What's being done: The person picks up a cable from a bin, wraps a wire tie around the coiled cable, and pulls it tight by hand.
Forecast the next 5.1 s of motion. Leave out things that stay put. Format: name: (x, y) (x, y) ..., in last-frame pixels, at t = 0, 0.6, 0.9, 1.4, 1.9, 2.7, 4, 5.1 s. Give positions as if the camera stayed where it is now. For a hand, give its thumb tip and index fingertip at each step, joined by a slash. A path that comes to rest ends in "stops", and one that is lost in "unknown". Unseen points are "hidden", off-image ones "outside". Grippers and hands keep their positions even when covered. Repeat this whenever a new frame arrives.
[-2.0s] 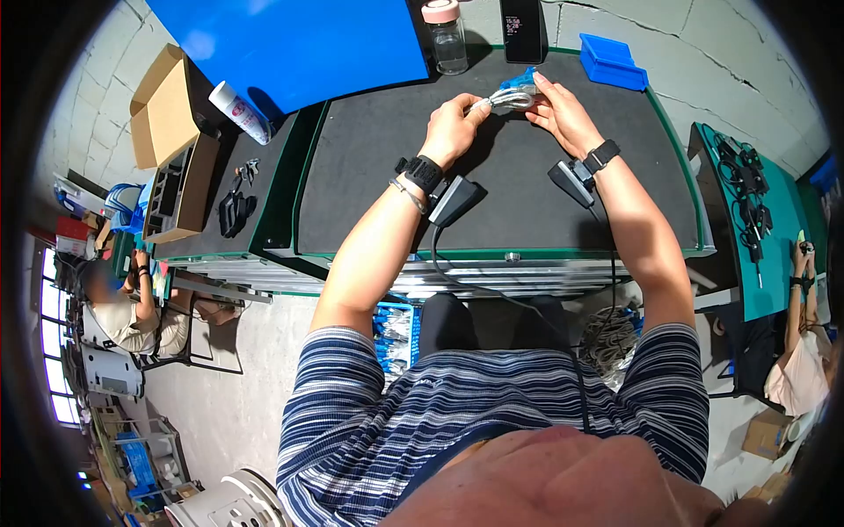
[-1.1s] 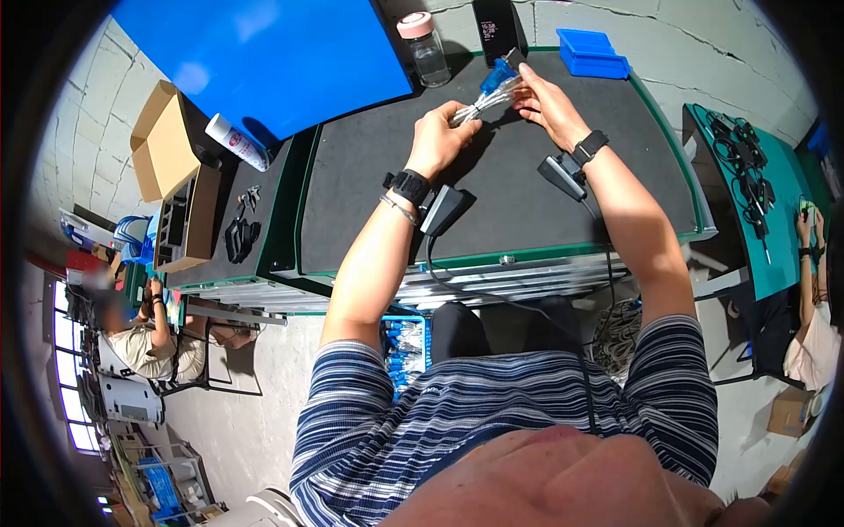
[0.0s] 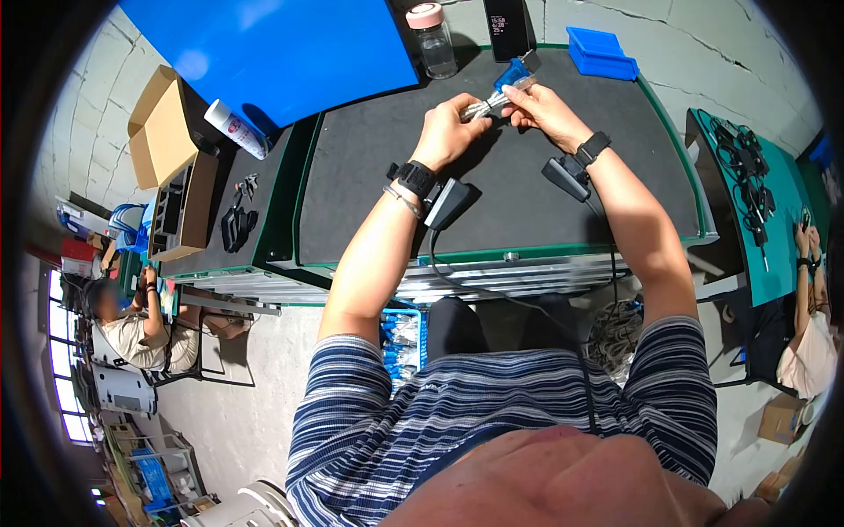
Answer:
coiled silver cable with blue connector: (498, 97) (506, 95) (507, 98) (497, 83) (499, 85) (504, 90) (512, 110) (505, 98)
left hand: (488, 122)/(478, 109) (497, 115)/(494, 121) (505, 128)/(495, 125) (493, 119)/(478, 123) (494, 126)/(477, 126) (504, 122)/(489, 121) (497, 138)/(488, 125) (498, 125)/(492, 118)
right hand: (505, 91)/(504, 99) (517, 84)/(501, 77) (519, 82)/(503, 86) (558, 52)/(520, 64) (511, 90)/(511, 88) (547, 65)/(526, 74) (538, 62)/(513, 62) (516, 77)/(503, 75)

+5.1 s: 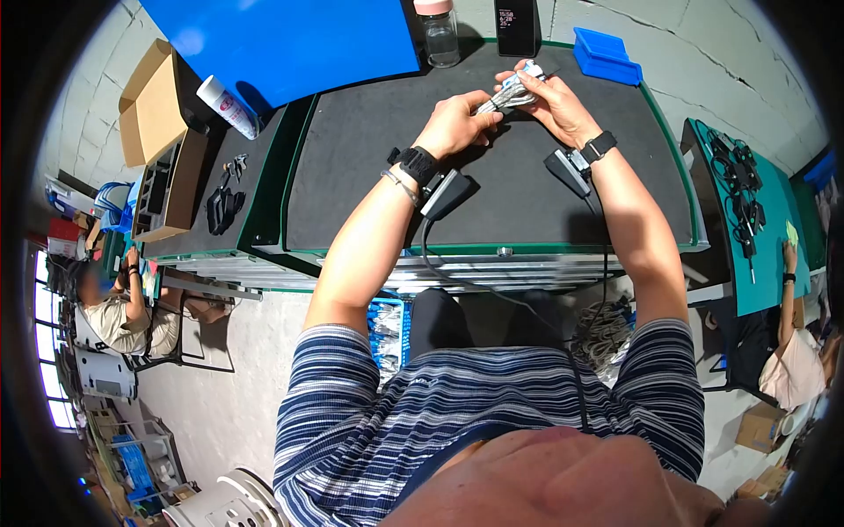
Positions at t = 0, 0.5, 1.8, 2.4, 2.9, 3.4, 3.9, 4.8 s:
left hand: (501, 119)/(495, 110) (489, 116)/(477, 103) (487, 110)/(477, 103) (499, 112)/(489, 114) (506, 118)/(489, 104) (499, 139)/(495, 125) (514, 135)/(493, 129) (507, 116)/(489, 111)
right hand: (524, 72)/(510, 69) (517, 82)/(509, 95) (535, 67)/(513, 84) (539, 71)/(519, 67) (543, 62)/(523, 59) (558, 54)/(530, 68) (529, 69)/(530, 72) (580, 51)/(535, 64)

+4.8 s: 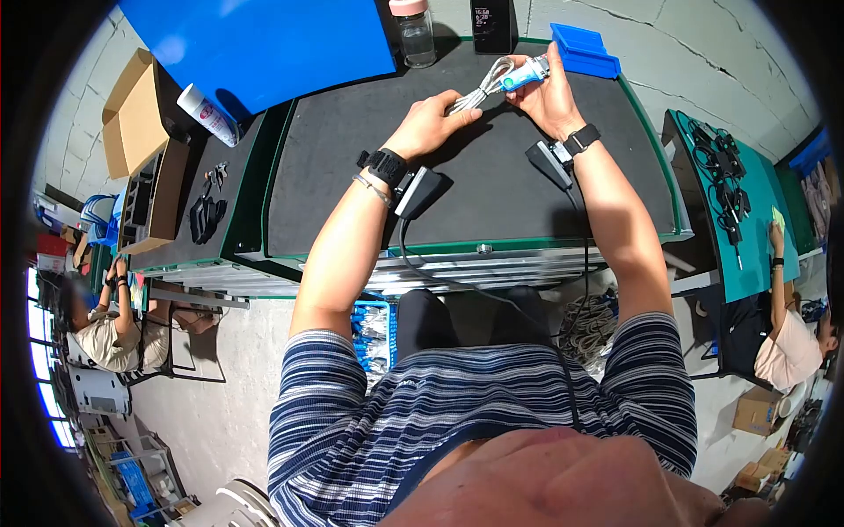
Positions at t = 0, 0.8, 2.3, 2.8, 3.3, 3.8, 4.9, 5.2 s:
coiled silver cable with blue connector: (494, 82) (479, 73) (474, 104) (462, 106) (463, 102) (459, 95) (309, 347) (340, 413)
left hand: (481, 113)/(464, 109) (464, 96)/(442, 75) (457, 77)/(448, 55) (436, 66)/(434, 65) (407, 59)/(416, 58) (402, 57)/(421, 63) (296, 348)/(287, 330) (346, 411)/(353, 414)
right hand: (554, 45)/(509, 61) (551, 42)/(506, 50) (492, 78)/(487, 66) (467, 102)/(459, 86) (470, 95)/(460, 81) (472, 95)/(467, 83) (477, 111)/(465, 108) (489, 101)/(476, 97)

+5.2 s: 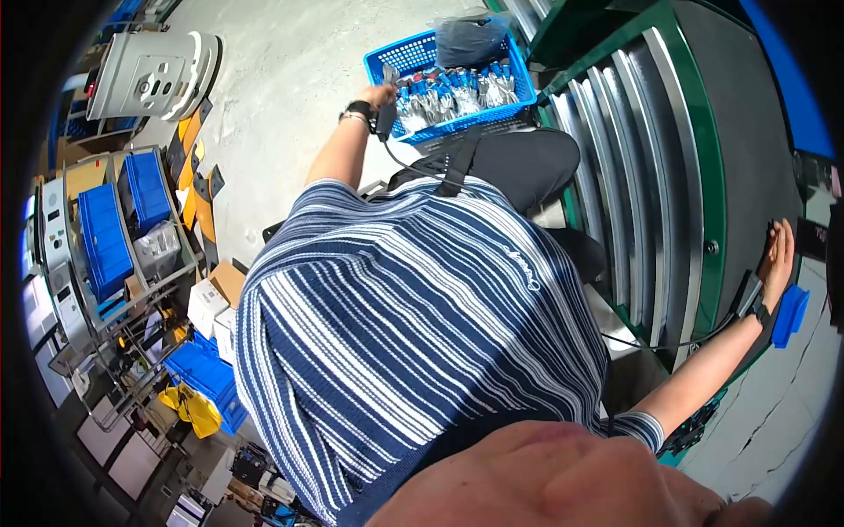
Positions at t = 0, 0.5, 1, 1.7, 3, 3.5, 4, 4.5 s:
coiled silver cable with blue connector: (390, 82) (432, 94) hidden hidden hidden hidden hidden hidden
blue plastic basket of cables: (448, 82) (448, 82) (446, 82) (442, 90) (427, 90) (423, 79) (557, 120) (557, 120)
left hand: (395, 87)/(396, 96) (436, 91)/(436, 102) (426, 122)/(425, 128) (444, 114)/(451, 115) (438, 121)/(440, 121) (427, 112)/(430, 113) unknown
right hand: (784, 235)/(783, 219) (786, 283)/(785, 267) (785, 284)/(785, 269) (732, 179)/(782, 116) unknown

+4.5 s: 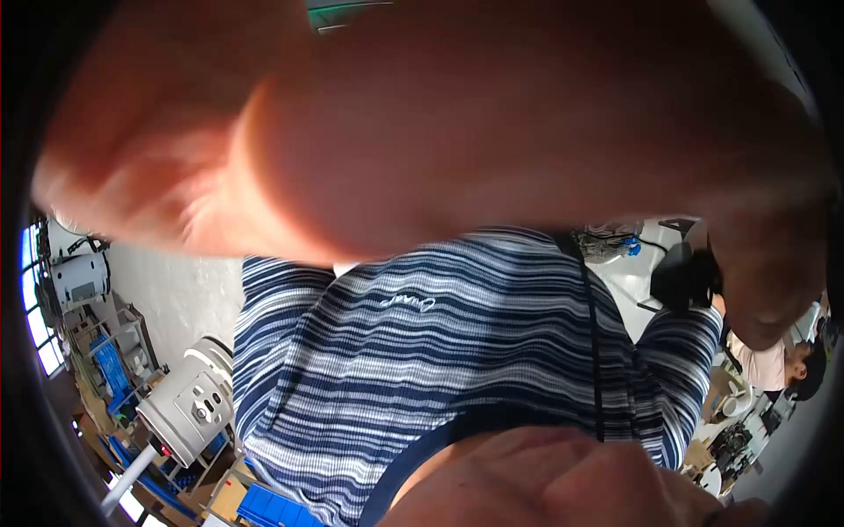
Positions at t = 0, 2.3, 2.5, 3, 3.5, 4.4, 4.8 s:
coiled silver cable with blue connector: hidden (653, 230) (734, 208) outside outside outside outside
right hand: (702, 250)/(647, 152) (657, 236)/(652, 225) (722, 213)/(722, 192) outside outside outside outside

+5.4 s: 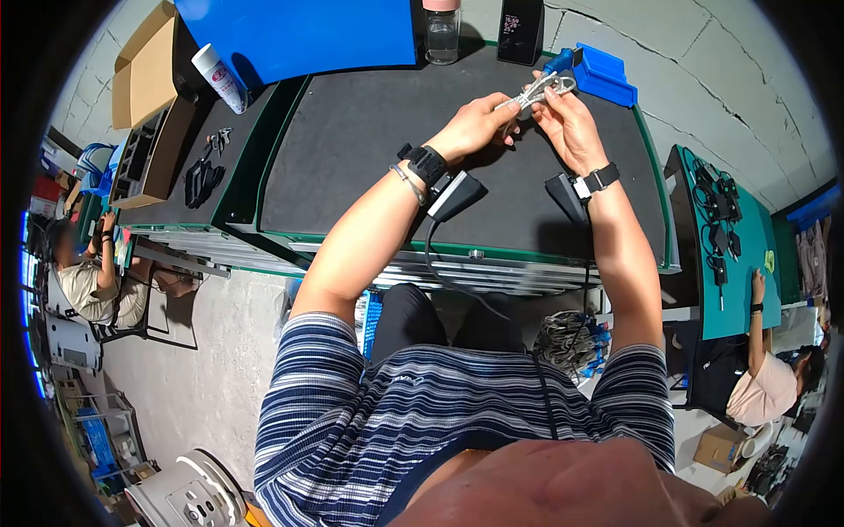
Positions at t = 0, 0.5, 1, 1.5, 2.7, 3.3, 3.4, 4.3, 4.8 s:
coiled silver cable with blue connector: (538, 92) (539, 98) (540, 98) (531, 101) (541, 114) (540, 114) (540, 114) (539, 106) (530, 100)
left hand: (517, 105)/(515, 112) (517, 103)/(528, 124) (527, 115)/(509, 97) (503, 125)/(498, 111) (516, 141)/(509, 132) (511, 146)/(508, 135) (510, 146)/(508, 137) (532, 157)/(515, 146) (526, 145)/(514, 143)
right hand: (552, 88)/(537, 78) (556, 90)/(542, 71) (550, 90)/(546, 86) (546, 92)/(530, 88) (565, 87)/(556, 95) (558, 89)/(554, 95) (559, 90)/(556, 97) (559, 89)/(533, 79) (555, 93)/(543, 89)

